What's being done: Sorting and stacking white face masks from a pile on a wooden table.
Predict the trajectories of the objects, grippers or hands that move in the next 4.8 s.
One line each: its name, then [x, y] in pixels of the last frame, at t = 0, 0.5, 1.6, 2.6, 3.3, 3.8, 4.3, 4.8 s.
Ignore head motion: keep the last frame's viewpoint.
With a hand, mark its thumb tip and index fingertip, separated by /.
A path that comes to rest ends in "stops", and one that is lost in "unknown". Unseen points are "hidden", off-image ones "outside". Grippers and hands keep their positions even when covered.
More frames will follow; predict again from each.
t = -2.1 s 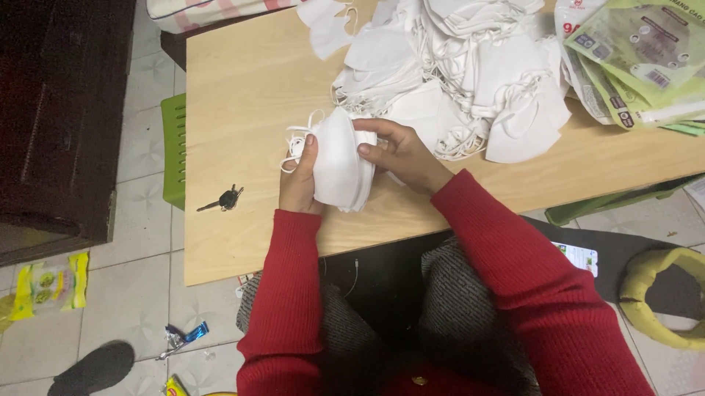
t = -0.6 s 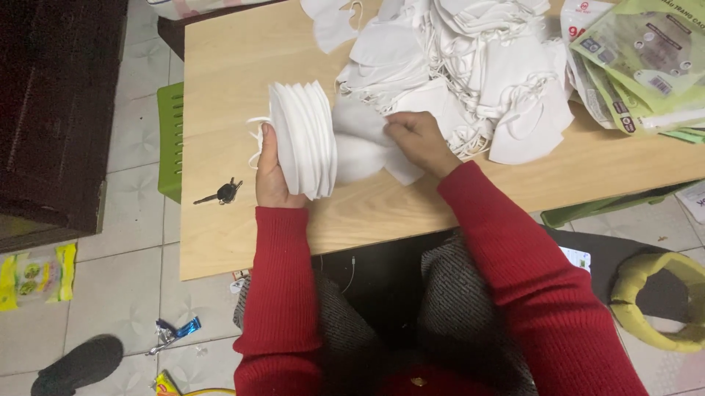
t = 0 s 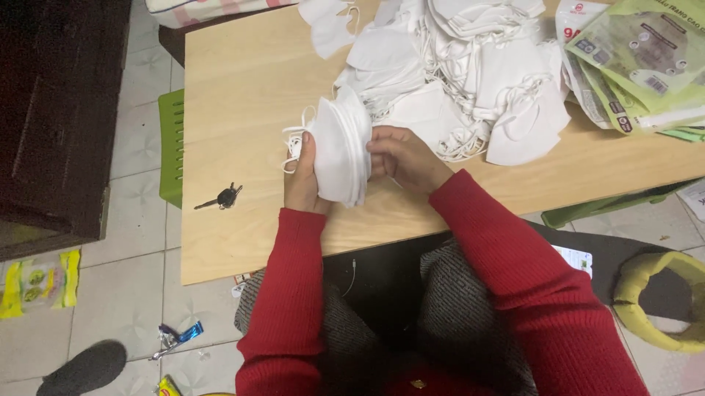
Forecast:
stack of white face masks: [336, 152] [343, 151] [273, 115] [315, 128] [364, 96] [373, 114] [360, 134] [362, 137]
green plastic mask bag: [644, 49] [644, 49] [670, 42] [374, 225] [352, 192] [352, 200] stops
left hand: [309, 126]/[313, 125] [342, 156]/[327, 145] [266, 129]/[263, 111] [309, 117]/[281, 127] [384, 221]/[392, 194] [336, 168]/[334, 175] [375, 179]/[366, 158] [386, 188]/[367, 183]
right hand: [366, 144]/[362, 150] [362, 170]/[369, 105] [628, 122]/[627, 109] [339, 168]/[329, 124] [385, 84]/[385, 80] [388, 108]/[374, 98] [372, 121]/[362, 116] [373, 123]/[362, 118]

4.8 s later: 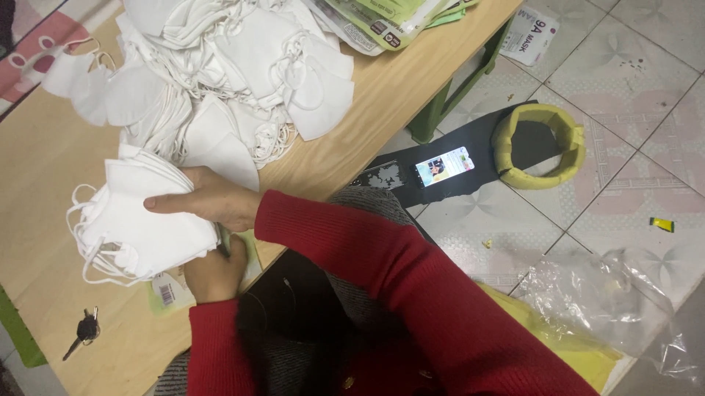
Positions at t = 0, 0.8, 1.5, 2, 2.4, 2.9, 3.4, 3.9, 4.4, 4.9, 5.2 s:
stack of white face masks: [149, 218] [168, 234] [177, 229] [168, 261] [161, 246] [158, 273] hidden hidden hidden hidden hidden
green plastic mask bag: [198, 275] [164, 296] [75, 281] [47, 281] [75, 295] [18, 375] outside outside stops
stack of white face masks: hidden hidden hidden hidden hidden hidden hidden [161, 231] [159, 230] [137, 219] [44, 250]
left hand: [234, 231]/[216, 236] [182, 231]/[161, 232] [151, 248]/[148, 243] [122, 262]/[120, 250] [209, 255]/[202, 244] [131, 290]/[109, 267] outside/[2, 299] [64, 254]/[52, 253] [112, 244]/[115, 236] [99, 244]/[97, 234] [23, 282]/outside
right hand: [138, 205]/[143, 193] [150, 219]/[165, 200] [167, 217]/[167, 197] [184, 254]/[164, 238] [154, 260]/[147, 242] [120, 237]/[115, 220] [195, 154]/[189, 130] [207, 229]/[182, 228] [183, 222]/[176, 221] [165, 207]/[146, 196] [205, 233]/[181, 224]

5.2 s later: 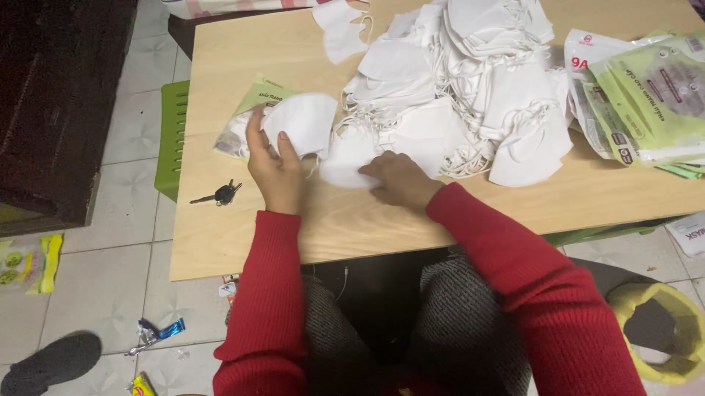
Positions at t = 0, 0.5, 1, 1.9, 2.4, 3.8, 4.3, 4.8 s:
stack of white face masks: [301, 124] [294, 121] [325, 143] [306, 141] [339, 165] [358, 187] [332, 157] [325, 152]
left hand: [279, 136]/[253, 108] [276, 137]/[284, 123] [315, 134]/[328, 137] [276, 140]/[281, 126] [311, 135]/[330, 143] [355, 162]/[358, 155] [307, 146]/[305, 121] [301, 143]/[308, 130]
right hand: [373, 190]/[361, 171] [375, 182]/[369, 180] [386, 167]/[380, 165] [376, 181]/[371, 176] [386, 172]/[380, 171] [388, 181]/[380, 177] [433, 159]/[417, 139] [419, 147]/[414, 144]

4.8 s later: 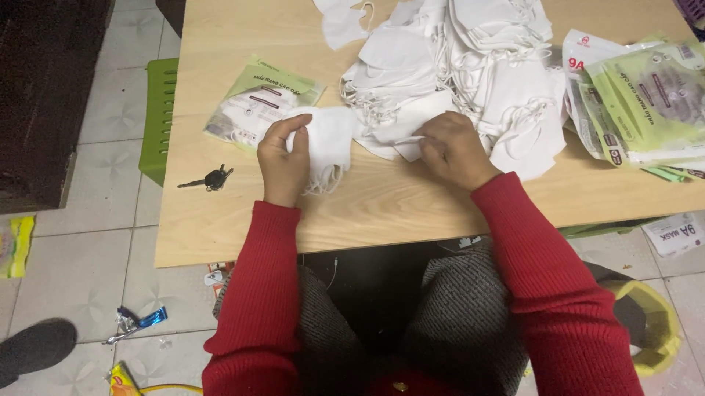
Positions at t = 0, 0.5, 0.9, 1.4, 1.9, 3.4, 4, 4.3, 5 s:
stack of white face masks: [325, 141] [361, 182] [358, 163] [357, 162] [329, 153] [332, 139] [333, 139] [339, 144] [341, 162]
white face mask: [412, 119] [381, 177] [367, 158] [367, 156] [380, 133] hidden hidden hidden hidden
white face mask: hidden hidden hidden hidden hidden [415, 122] [410, 128] [396, 179] hidden
left hand: [301, 129]/[309, 117] [355, 151]/[359, 144] [328, 133]/[337, 133] [325, 131]/[332, 132] [300, 127]/[309, 134] [303, 134]/[307, 120] [303, 135]/[308, 121] [319, 129]/[324, 126] [319, 142]/[321, 133]
right hand: [420, 140]/[415, 137] [391, 157]/[383, 144] [393, 162]/[392, 148] [395, 157]/[391, 149] [415, 132]/[418, 130] [423, 151]/[418, 142] [417, 148]/[412, 142] [408, 156]/[398, 154] [422, 164]/[405, 143]

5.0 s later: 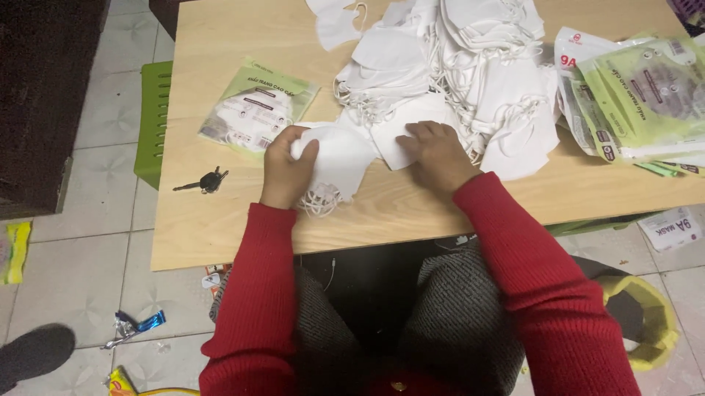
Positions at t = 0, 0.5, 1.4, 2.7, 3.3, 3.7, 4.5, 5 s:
stack of white face masks: [336, 163] [333, 161] [334, 160] [344, 163] [337, 160] [348, 178] [341, 169] [344, 169]
white face mask: [405, 132] [403, 126] [397, 147] hidden hidden hidden hidden hidden
white face mask: hidden hidden hidden [399, 144] [395, 154] [372, 179] hidden hidden
white face mask: hidden hidden hidden hidden hidden [420, 122] [412, 120] [402, 172]
left hand: [314, 143]/[315, 134] [311, 146]/[322, 138] [310, 146]/[322, 138] [322, 146]/[326, 135] [314, 146]/[323, 136] [350, 149]/[348, 148] [323, 150]/[330, 130] [324, 151]/[336, 146]
right hand: [417, 163]/[400, 142] [405, 151]/[401, 147] [418, 172]/[405, 156] [413, 172]/[396, 145] [411, 164]/[402, 157] [388, 170]/[378, 170] [413, 147]/[409, 142] [402, 170]/[395, 170]

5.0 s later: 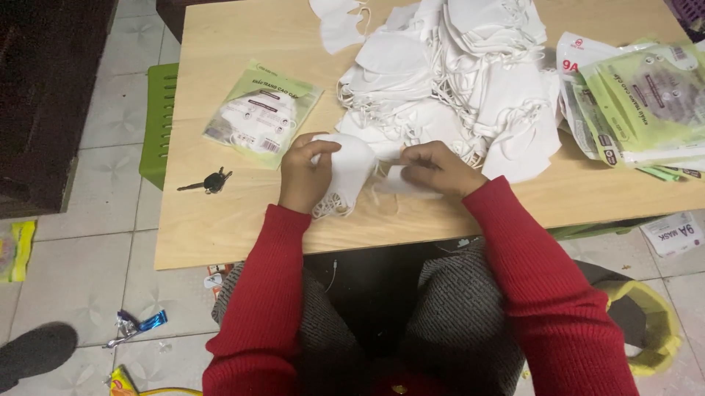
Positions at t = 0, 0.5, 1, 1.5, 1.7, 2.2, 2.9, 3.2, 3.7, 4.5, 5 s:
stack of white face masks: [346, 171] [365, 192] [362, 184] [360, 180] [355, 172] [354, 173] [360, 182] [365, 180] [376, 177] [368, 168] [354, 158]
white face mask: [403, 174] [385, 185] [376, 178] hidden hidden hidden hidden hidden hidden hidden hidden
white face mask: hidden hidden [388, 56] [388, 56] [380, 52] [400, 81] [370, 173] hidden hidden hidden hidden
white face mask: hidden hidden hidden hidden hidden hidden hidden hidden [402, 73] [406, 124] [409, 151]
left hand: [326, 153]/[338, 148] [357, 164]/[360, 158] [339, 151]/[341, 151] [340, 156]/[341, 158] [325, 153]/[329, 156] [326, 152]/[338, 149] [345, 135]/[349, 146] [347, 156]/[349, 150] [350, 153]/[355, 151] [338, 149]/[329, 128] [313, 130]/[315, 118]
right hand: [404, 173]/[396, 172] [381, 161]/[375, 157] [387, 175]/[383, 162] [376, 124]/[373, 118] [388, 83]/[387, 67] [418, 118]/[417, 111] [392, 160]/[389, 164] [390, 141]/[386, 140] [409, 103]/[400, 90] [413, 148]/[422, 145] [427, 155]/[425, 153]

